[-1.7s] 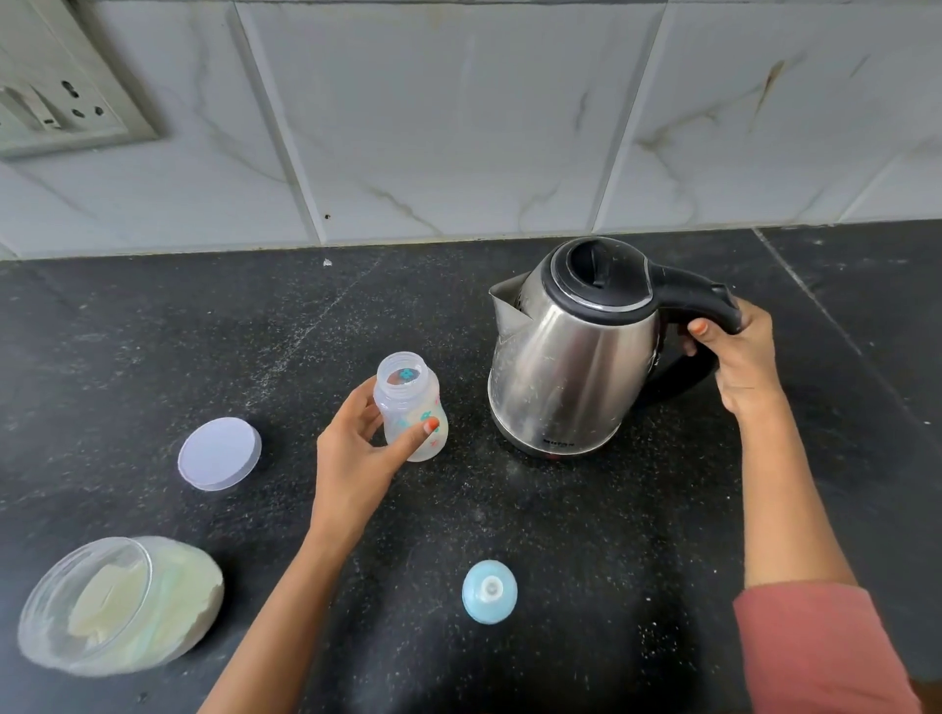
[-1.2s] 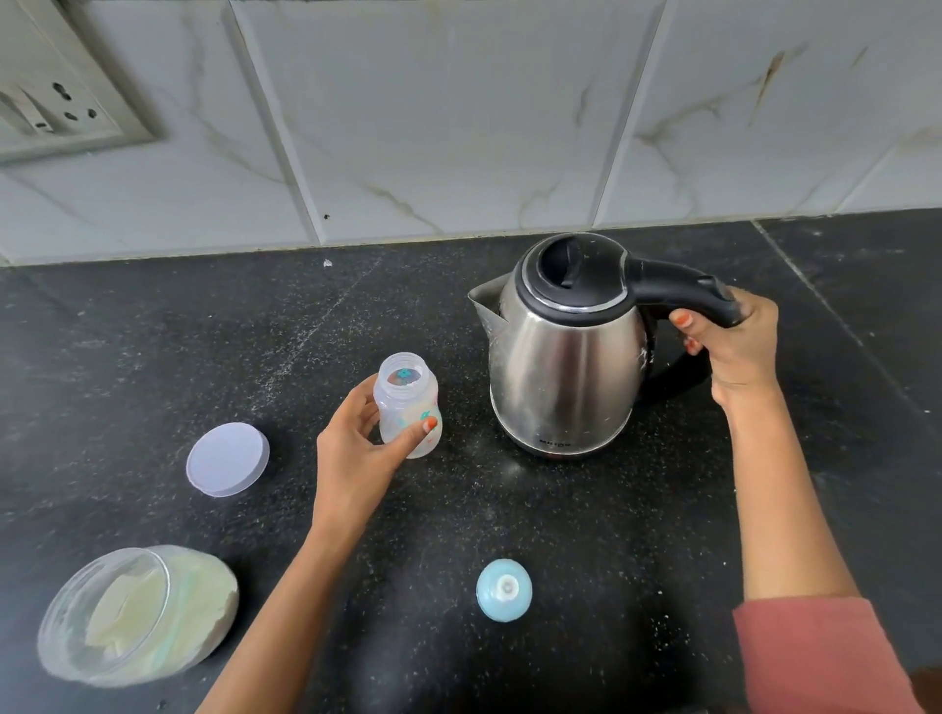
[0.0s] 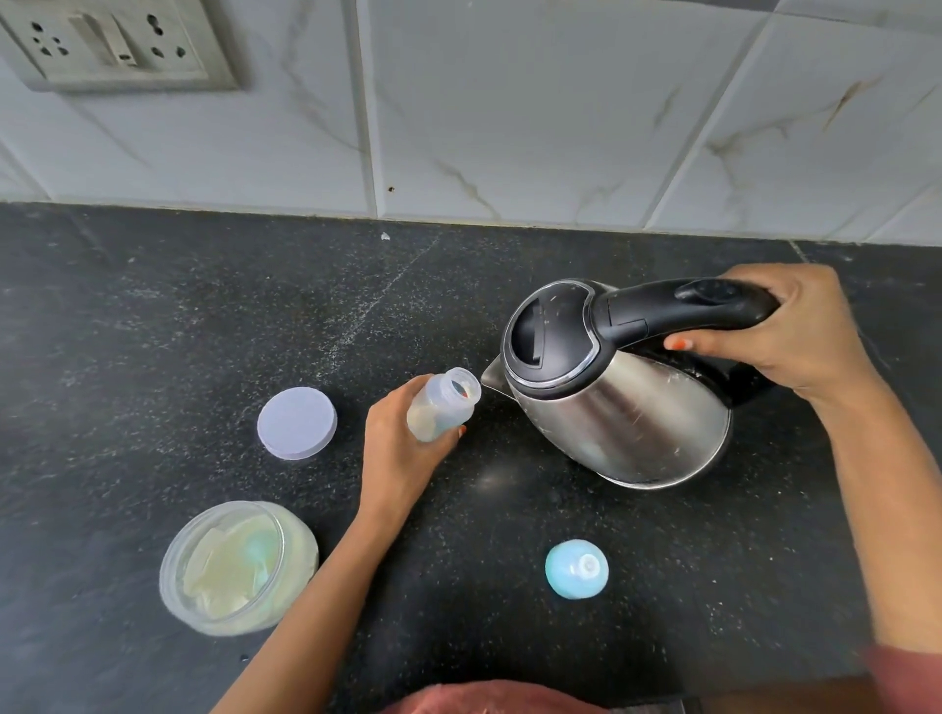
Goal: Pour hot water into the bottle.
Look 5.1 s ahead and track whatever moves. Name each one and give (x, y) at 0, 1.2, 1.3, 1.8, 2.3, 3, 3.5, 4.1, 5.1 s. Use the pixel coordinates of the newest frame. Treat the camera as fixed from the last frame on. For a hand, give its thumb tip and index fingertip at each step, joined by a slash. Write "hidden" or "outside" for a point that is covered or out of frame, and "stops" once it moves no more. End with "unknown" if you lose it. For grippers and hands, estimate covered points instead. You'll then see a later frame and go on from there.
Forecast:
steel electric kettle with black handle: (618, 383) (630, 385) (630, 385) (632, 380) stops
right hand: (678, 338)/(684, 302) (657, 353)/(674, 309) (662, 348)/(675, 308) (654, 344)/(680, 301) (658, 340)/(686, 296) stops

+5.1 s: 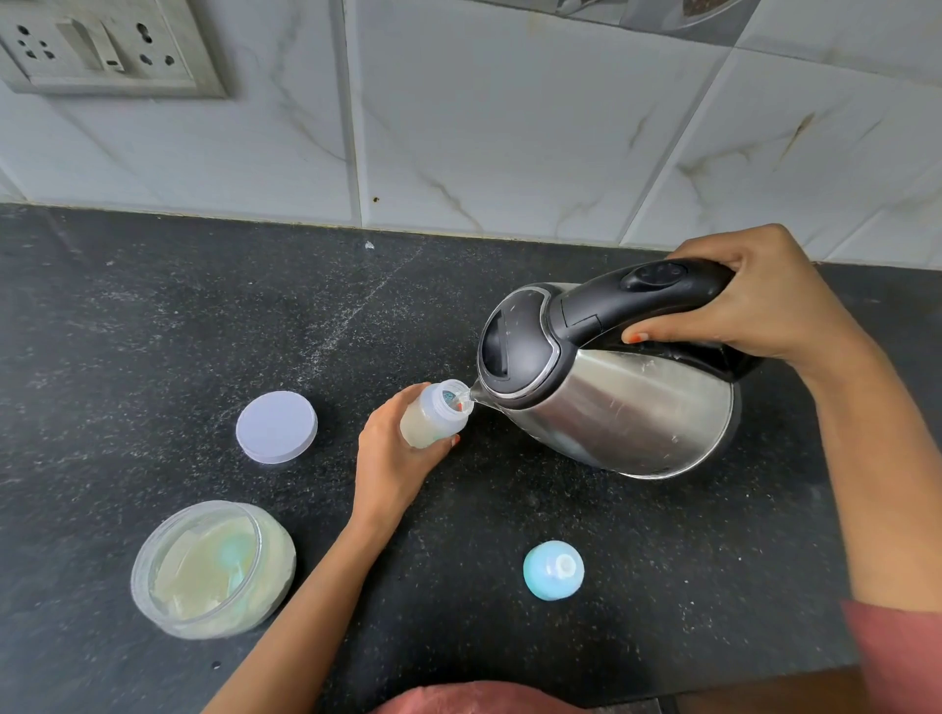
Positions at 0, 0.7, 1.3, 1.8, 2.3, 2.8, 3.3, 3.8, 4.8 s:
steel electric kettle with black handle: (606, 377) (611, 375) (610, 376) (611, 375) (612, 376) (614, 375) (615, 388) (641, 373) (657, 341)
right hand: (628, 342)/(642, 293) (638, 340)/(650, 294) (634, 341)/(647, 296) (633, 340)/(650, 294) (641, 341)/(647, 294) (646, 341)/(654, 296) (646, 357)/(665, 305) (757, 321)/(740, 296) (775, 299)/(751, 288)

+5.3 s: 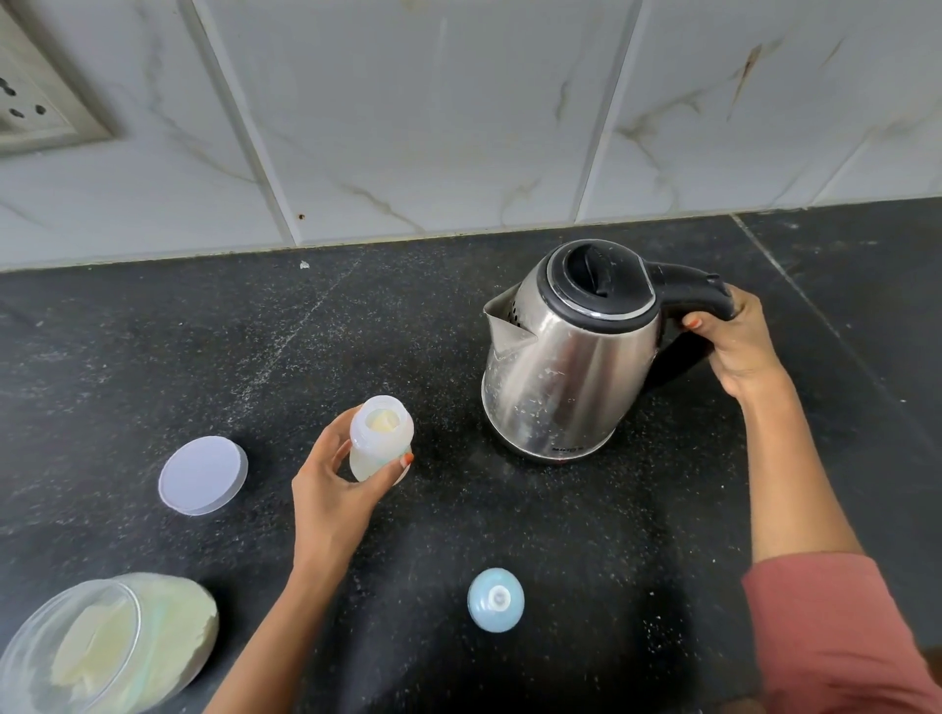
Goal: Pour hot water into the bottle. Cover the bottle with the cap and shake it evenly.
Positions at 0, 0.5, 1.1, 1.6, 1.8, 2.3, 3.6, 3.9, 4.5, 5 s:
clear baby bottle: (380, 440) (369, 470) (353, 573) (367, 617) stops
blue bottle cap with clear cover: (495, 601) (495, 601) (495, 601) (496, 592) (489, 593) (367, 597) stops
left hand: (408, 461)/(371, 408) (399, 491)/(360, 439) (386, 596)/(347, 540) (398, 643)/(360, 585) (398, 643)/(359, 582) (395, 643)/(355, 578) (390, 638)/(358, 573) stops
right hand: (688, 307)/(671, 280) (684, 325)/(720, 291) (528, 548)/(530, 519) (471, 631)/(492, 550) (456, 628)/(484, 546) (336, 649)/(357, 544) (339, 643)/(355, 561) (340, 650)/(348, 539) (324, 680)/(361, 540) (319, 671)/(357, 537)

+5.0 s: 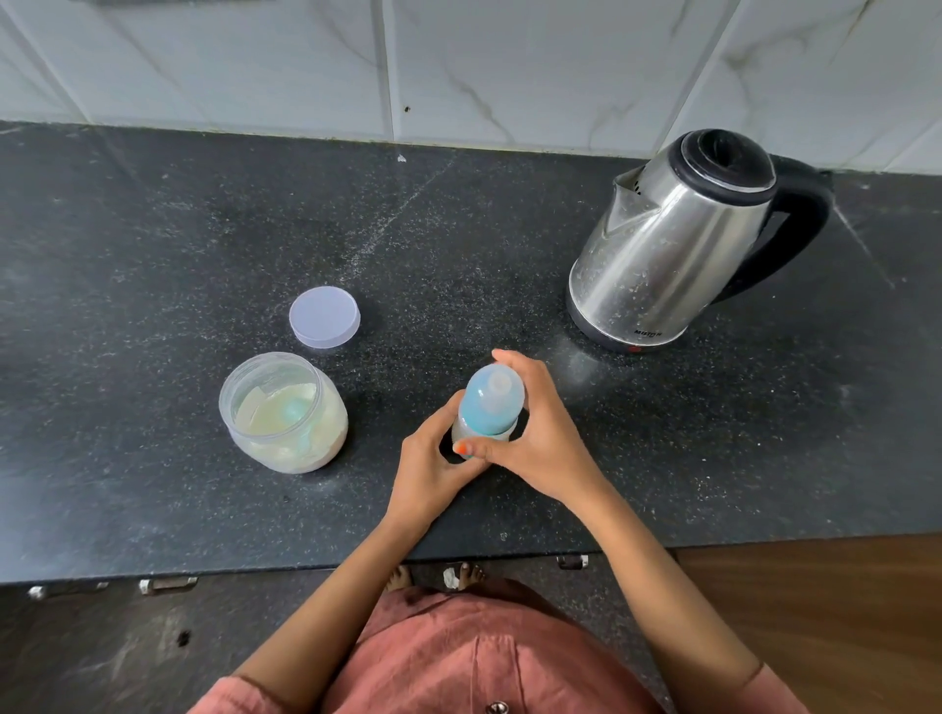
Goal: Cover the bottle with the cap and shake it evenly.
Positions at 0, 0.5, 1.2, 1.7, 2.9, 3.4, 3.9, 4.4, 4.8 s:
left hand: (500, 445)/(481, 387) (496, 446)/(482, 388) (503, 447)/(484, 390) (504, 448)/(484, 390) (493, 458)/(487, 405) (496, 449)/(481, 398) (495, 456)/(487, 408) (491, 448)/(484, 395) (488, 462)/(457, 376)
right hand: (455, 448)/(485, 358) (455, 446)/(490, 369) (488, 443)/(486, 366) (493, 442)/(481, 371) (479, 448)/(464, 376) (459, 435)/(474, 379) (467, 443)/(465, 376) (447, 443)/(479, 364) (470, 438)/(495, 390)

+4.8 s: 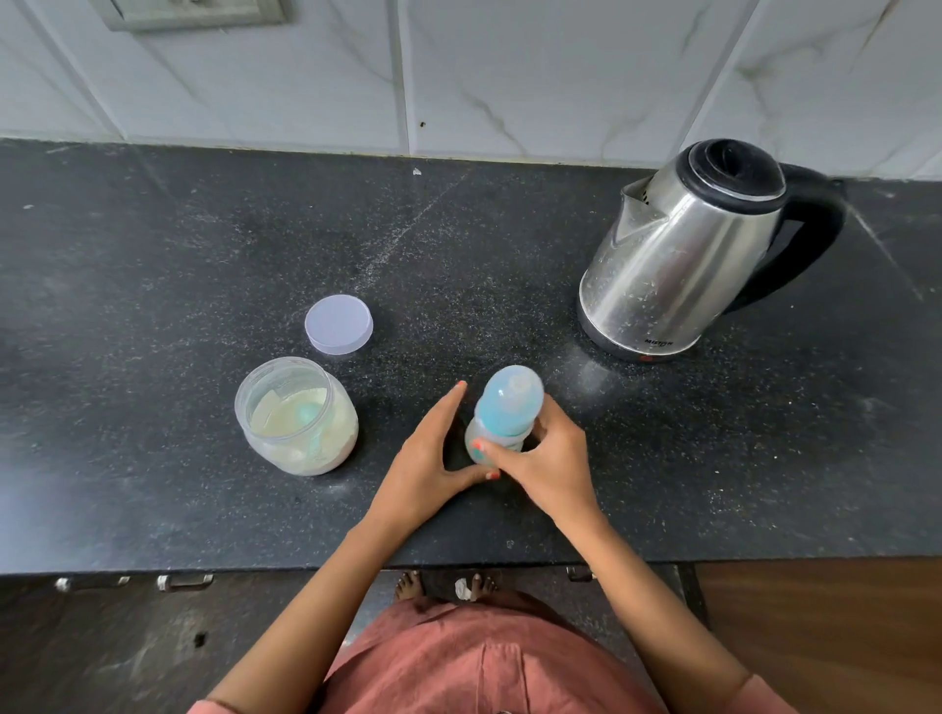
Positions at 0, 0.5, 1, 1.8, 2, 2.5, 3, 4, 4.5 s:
clear baby bottle: (497, 430) (545, 399) (554, 369) (519, 425) (539, 386) (516, 424) (554, 367) (532, 393) (562, 361)
blue bottle cap with clear cover: (509, 399) (593, 351) (625, 312) (554, 351) (606, 323) (552, 346) (622, 314) (582, 317) (637, 311)
left hand: (494, 469)/(465, 383) (450, 379)/(432, 341) (442, 382)/(425, 360) stops
right hand: (476, 444)/(501, 397) (573, 364)/(557, 355) (541, 362)/(559, 333) (514, 404)/(522, 380) (544, 363)/(549, 348) (510, 396)/(519, 377) (556, 342)/(563, 331) (541, 359)/(542, 346) (564, 337)/(572, 322)

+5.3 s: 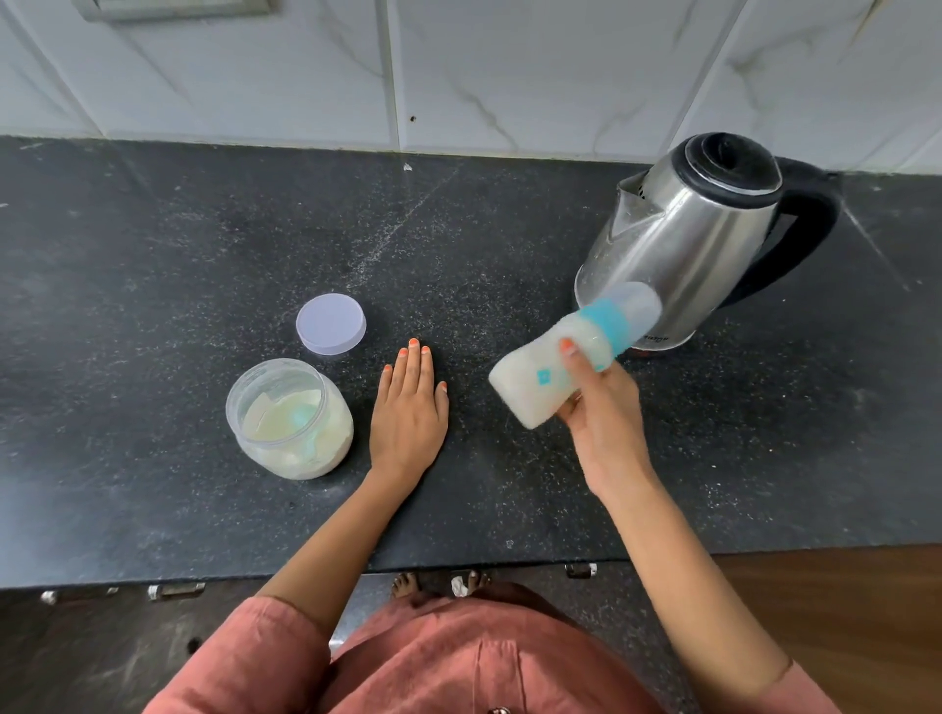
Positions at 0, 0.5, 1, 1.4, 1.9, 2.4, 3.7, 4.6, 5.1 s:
clear baby bottle: (551, 371) (505, 433) (535, 399) (540, 390) (572, 353) (501, 417) (544, 384) (566, 368) (514, 430)
blue bottle cap with clear cover: (620, 317) (535, 351) (587, 326) (594, 320) (650, 313) (541, 335) (605, 321) (644, 325) (541, 348)
right hand: (558, 345)/(560, 332) (487, 428)/(502, 384) (527, 378)/(544, 348) (540, 366)/(548, 341) (577, 330)/(584, 317) (493, 388)/(505, 363) (556, 351)/(557, 335) (554, 351)/(572, 329) (496, 421)/(507, 384)

